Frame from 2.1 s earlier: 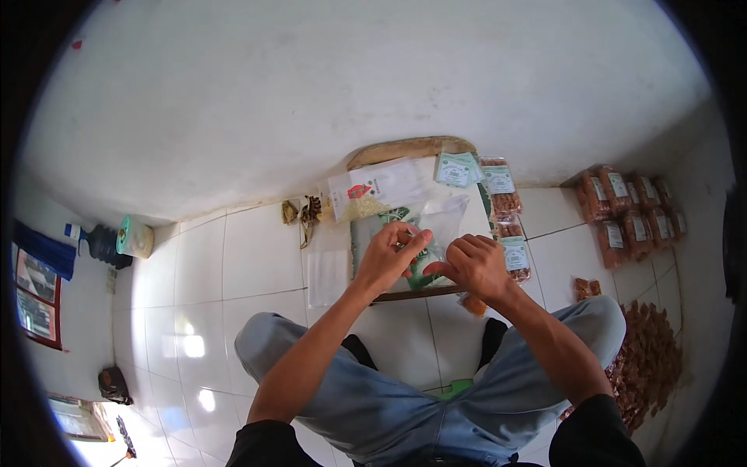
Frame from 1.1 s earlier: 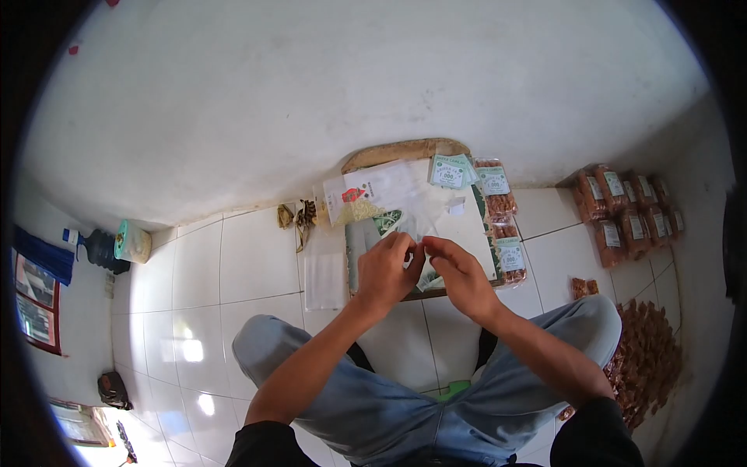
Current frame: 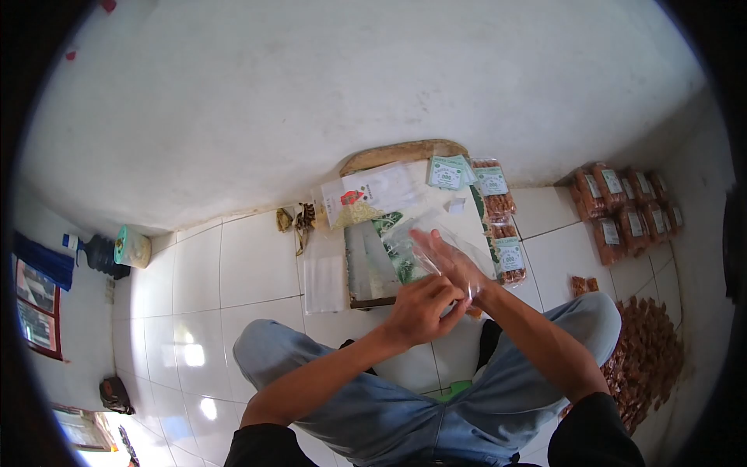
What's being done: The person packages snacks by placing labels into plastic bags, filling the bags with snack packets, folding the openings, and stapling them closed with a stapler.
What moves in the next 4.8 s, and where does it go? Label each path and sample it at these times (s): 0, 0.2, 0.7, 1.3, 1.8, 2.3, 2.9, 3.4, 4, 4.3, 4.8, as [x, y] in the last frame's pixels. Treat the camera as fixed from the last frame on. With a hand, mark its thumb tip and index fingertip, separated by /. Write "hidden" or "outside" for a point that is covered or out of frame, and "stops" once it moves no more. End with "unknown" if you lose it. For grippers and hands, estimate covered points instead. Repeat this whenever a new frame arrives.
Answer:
clear plastic bag: [430, 248] [440, 252] [435, 264] [437, 246] [407, 249] [411, 254] [406, 260] stops
bunch of brown snack packets: hidden hidden hidden hidden hidden [572, 338] [567, 340] [550, 330] [523, 317] [527, 319] [529, 319]
left hand: [467, 300]/[458, 298] [473, 317]/[464, 314] [362, 205]/[362, 223] [356, 202]/[360, 213] [360, 209]/[351, 239] [364, 228]/[340, 222] [412, 225]/[388, 216] [409, 219]/[388, 207] [378, 229]/[356, 217] [366, 232]/[345, 223] [366, 232]/[345, 221]
right hand: [431, 235]/[413, 235] [430, 247]/[421, 221] [436, 248]/[407, 243] [473, 229]/[442, 217] [462, 262]/[446, 257] [469, 280]/[458, 279] [572, 327]/[585, 331] [551, 318]/[565, 314] [527, 314]/[527, 296] [531, 311]/[534, 299] [544, 309]/[541, 296]

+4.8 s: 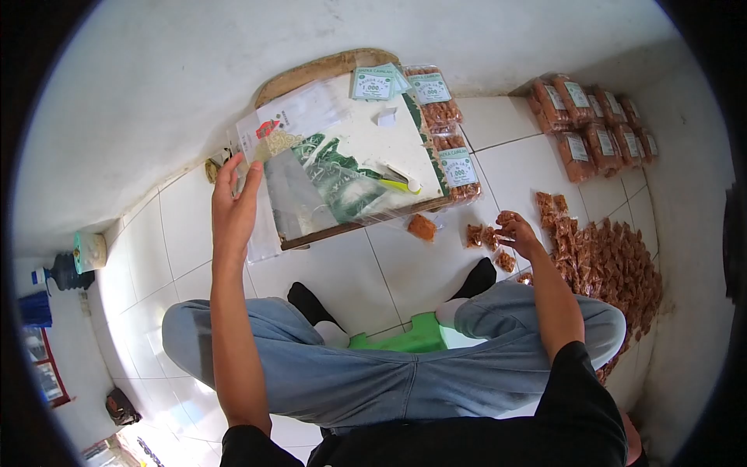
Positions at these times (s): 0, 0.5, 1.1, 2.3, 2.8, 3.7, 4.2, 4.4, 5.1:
bunch of brown snack packets: [490, 241] [480, 237] [475, 233] [410, 140] [313, 206] [313, 196] [275, 195] [285, 194] [281, 189]
left hand: [258, 163]/[242, 156] [257, 168]/[241, 160] [258, 181]/[238, 171] [321, 184]/[319, 169] [291, 173]/[360, 182] [328, 192]/[345, 158] [252, 165]/[312, 140] [226, 176]/[312, 138] [261, 171]/[286, 155]
right hand: [506, 229]/[502, 214] [486, 240]/[492, 223] [478, 223]/[492, 208] [425, 163]/[429, 93] [332, 239]/[330, 136] [348, 179]/[354, 137] [327, 232]/[314, 148] [336, 235]/[317, 152] [328, 243]/[288, 170]

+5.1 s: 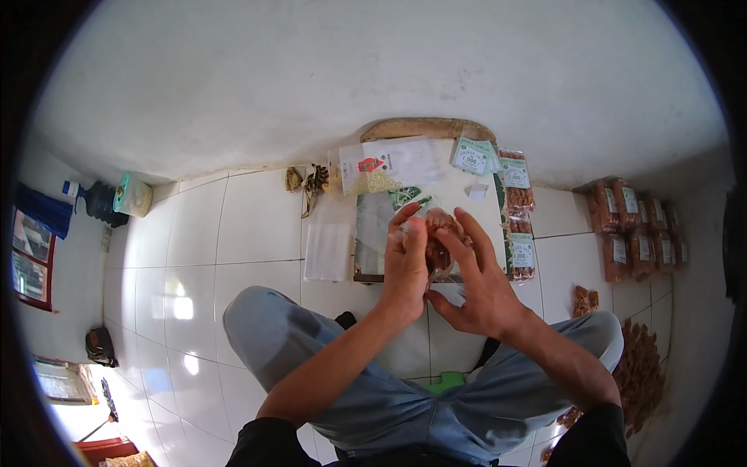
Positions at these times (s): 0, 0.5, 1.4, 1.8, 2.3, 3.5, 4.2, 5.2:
clear plastic bag: [388, 219] [388, 219] [388, 219] [388, 219] [388, 219] [388, 219] [464, 264] [445, 265]
bunch of brown snack packets: [440, 242] [459, 242] [451, 251] [452, 252] [451, 256] [528, 205] [501, 296] [476, 288]
left hand: [412, 216]/[419, 206] [440, 225]/[438, 206] [452, 233]/[430, 209] [443, 228]/[430, 217] [438, 226]/[429, 218] [463, 229]/[433, 233] [471, 291]/[458, 300] [446, 292]/[441, 293]
right hand: [440, 292]/[445, 227] [452, 274]/[474, 212] [444, 279]/[461, 225] [442, 292]/[465, 222] [443, 281]/[455, 221] [521, 224]/[541, 190] [501, 317]/[504, 284] [467, 297]/[479, 273]

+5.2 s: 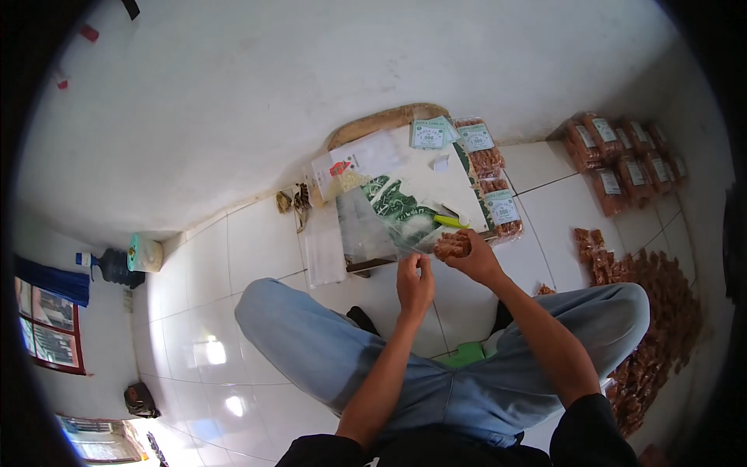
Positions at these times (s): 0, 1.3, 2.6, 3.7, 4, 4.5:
clear plastic bag: [394, 222] [388, 231] [375, 213] [379, 211] [374, 220] [367, 220]
bunch of brown snack packets: [452, 246] [433, 241] [414, 233] [412, 230] [400, 238] [390, 225]
left hand: [425, 257]/[423, 261] [439, 268]/[437, 267] [446, 243]/[437, 228] [405, 246]/[378, 255] [406, 242]/[397, 258] [426, 247]/[432, 247]
right hand: [444, 256]/[452, 233] [433, 245]/[433, 243] [415, 254]/[417, 237] [422, 235]/[416, 229] [412, 242]/[406, 240] [401, 229]/[393, 215]

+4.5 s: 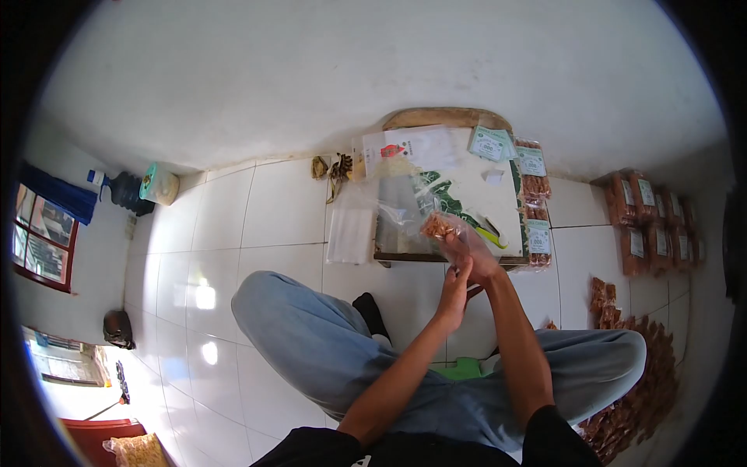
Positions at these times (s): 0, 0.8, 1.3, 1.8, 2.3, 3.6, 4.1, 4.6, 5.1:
clear plastic bag: [423, 217] [436, 218] [452, 234] [462, 253] [465, 260] [457, 269] stops
bunch of brown snack packets: [438, 226] [444, 223] [443, 228] [444, 231] [442, 244] [431, 240] [435, 240] stops
left hand: [467, 259]/[468, 258] [474, 292]/[473, 290] [483, 303]/[482, 298] [491, 326]/[489, 322] [432, 233]/[414, 227] [423, 227]/[417, 207] [429, 226]/[422, 203] [437, 235]/[440, 212] [436, 233]/[439, 213]
right hand: [450, 234]/[441, 216] [459, 226]/[449, 218] [446, 230]/[445, 215] [452, 241]/[450, 220] [445, 252]/[448, 227] [442, 242]/[441, 227] [440, 244]/[439, 221] [443, 241]/[439, 222] [442, 231]/[433, 225]

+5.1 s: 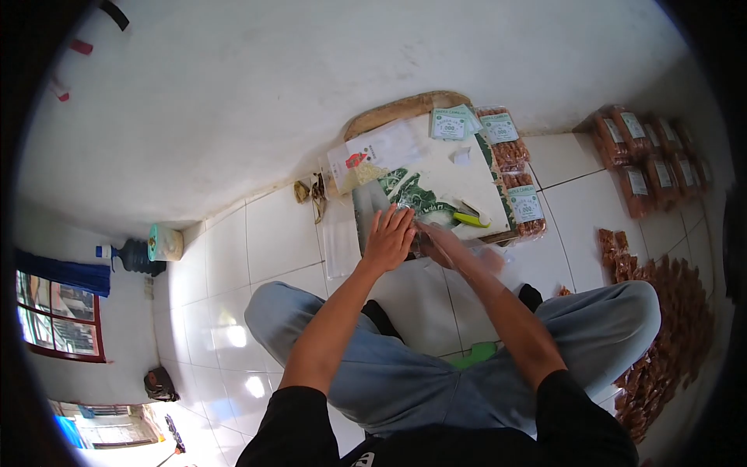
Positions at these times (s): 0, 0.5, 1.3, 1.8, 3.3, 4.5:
clear plastic bag: [451, 257] [447, 258] [447, 250] [439, 237] stops
bunch of brown snack packets: [417, 242] [420, 240] hidden hidden hidden [353, 248]
bunch of brown snack packets: hidden hidden hidden [567, 294] [543, 224] [407, 249]
left hand: [411, 231]/[411, 210] [412, 232]/[408, 209] [415, 235]/[415, 212] [416, 233]/[416, 210] [413, 228]/[411, 207] [400, 211]/[432, 220]
right hand: [419, 226]/[412, 222] [415, 241]/[412, 227] [461, 265]/[446, 249] [558, 309]/[567, 283] [549, 239]/[535, 199] [399, 288]/[393, 212]

